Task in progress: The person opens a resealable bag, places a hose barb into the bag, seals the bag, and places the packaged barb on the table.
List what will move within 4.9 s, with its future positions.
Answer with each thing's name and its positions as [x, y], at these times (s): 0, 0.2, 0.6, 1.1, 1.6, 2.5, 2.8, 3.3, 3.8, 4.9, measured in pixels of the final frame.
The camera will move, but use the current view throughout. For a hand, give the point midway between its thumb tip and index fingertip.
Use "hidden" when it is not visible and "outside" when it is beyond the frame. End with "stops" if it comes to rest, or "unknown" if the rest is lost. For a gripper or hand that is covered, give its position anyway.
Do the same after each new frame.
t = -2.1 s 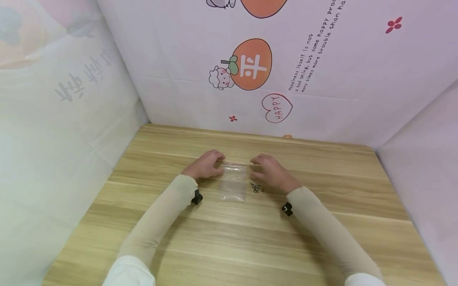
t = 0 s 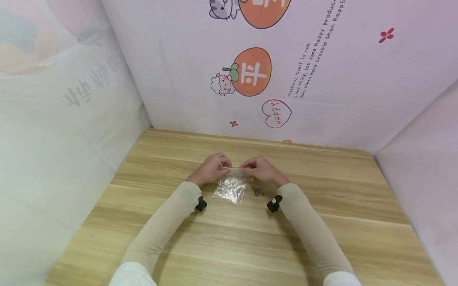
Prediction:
clear resealable plastic bag: [231, 186] [232, 187] [236, 190] [234, 189] [235, 191] [232, 192] [234, 191] [234, 193] [236, 195] [238, 196]
left hand: [235, 170] [236, 171] [237, 173] [240, 172] [242, 170] [243, 180] [244, 181] [247, 183] stops
right hand: [245, 171] [246, 171] [248, 172] [248, 171] [247, 174] [244, 185] [246, 183] [244, 186] [246, 185] [249, 185]

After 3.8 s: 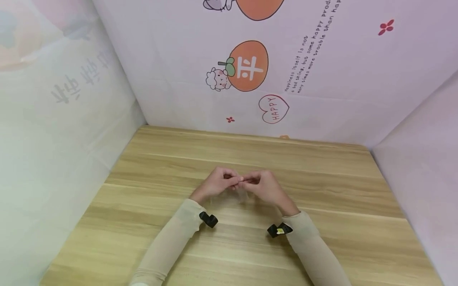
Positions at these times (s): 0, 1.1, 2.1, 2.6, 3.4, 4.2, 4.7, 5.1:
clear resealable plastic bag: [233, 193] [235, 194] [237, 192] [237, 187] [236, 190] [238, 184] stops
left hand: [247, 182] [245, 183] [245, 187] [236, 185] [236, 187] [249, 181] stops
right hand: [244, 183] [246, 183] [247, 185] [254, 182] stops

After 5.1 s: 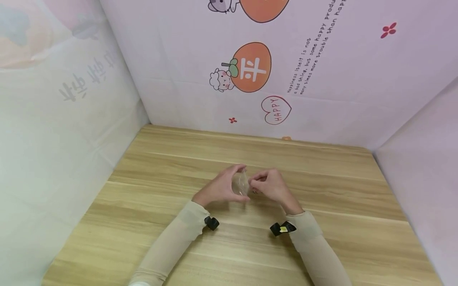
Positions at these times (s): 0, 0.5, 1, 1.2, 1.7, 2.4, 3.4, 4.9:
right hand: [255, 183] [255, 183] [258, 182] [257, 181] [256, 180] [261, 179] [266, 193] [266, 193]

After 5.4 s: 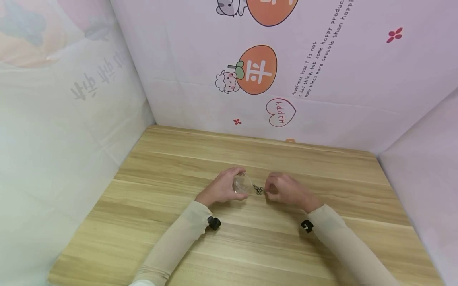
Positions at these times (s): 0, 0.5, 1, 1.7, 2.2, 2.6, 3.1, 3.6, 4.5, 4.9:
small dark hose barb: [265, 191] [265, 188] [262, 183] [249, 179] [245, 178] hidden hidden hidden hidden hidden
right hand: [271, 193] [273, 190] [269, 185] [255, 179] [251, 179] [251, 179] [258, 178] [261, 183] [257, 184] [258, 186]

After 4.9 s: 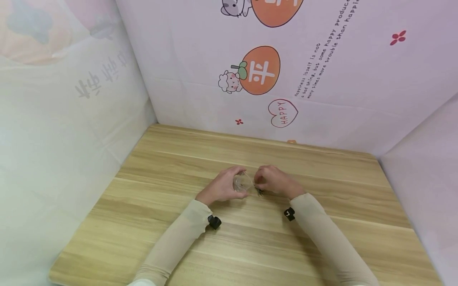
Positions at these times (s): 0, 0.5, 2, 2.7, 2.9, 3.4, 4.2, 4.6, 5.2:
small dark hose barb: [255, 185] [255, 185] [259, 184] [260, 183] [258, 182] [249, 177] hidden hidden hidden
right hand: [259, 186] [259, 186] [266, 185] [267, 184] [265, 183] [254, 177] [256, 177] [263, 180] [269, 188]

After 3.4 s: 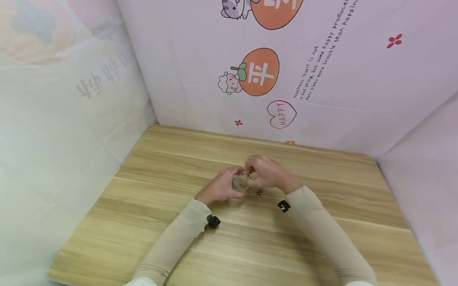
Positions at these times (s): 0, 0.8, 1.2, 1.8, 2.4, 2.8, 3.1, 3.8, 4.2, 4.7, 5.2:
small dark hose barb: hidden [260, 189] [260, 189] [260, 189] [260, 189] [260, 188] [260, 188] [261, 187] [263, 184] [259, 178] [248, 176]
right hand: [253, 177] [255, 177] [262, 180] [268, 188] [265, 190] [265, 191] [266, 191] [269, 189] [271, 186] [265, 178] [255, 176]

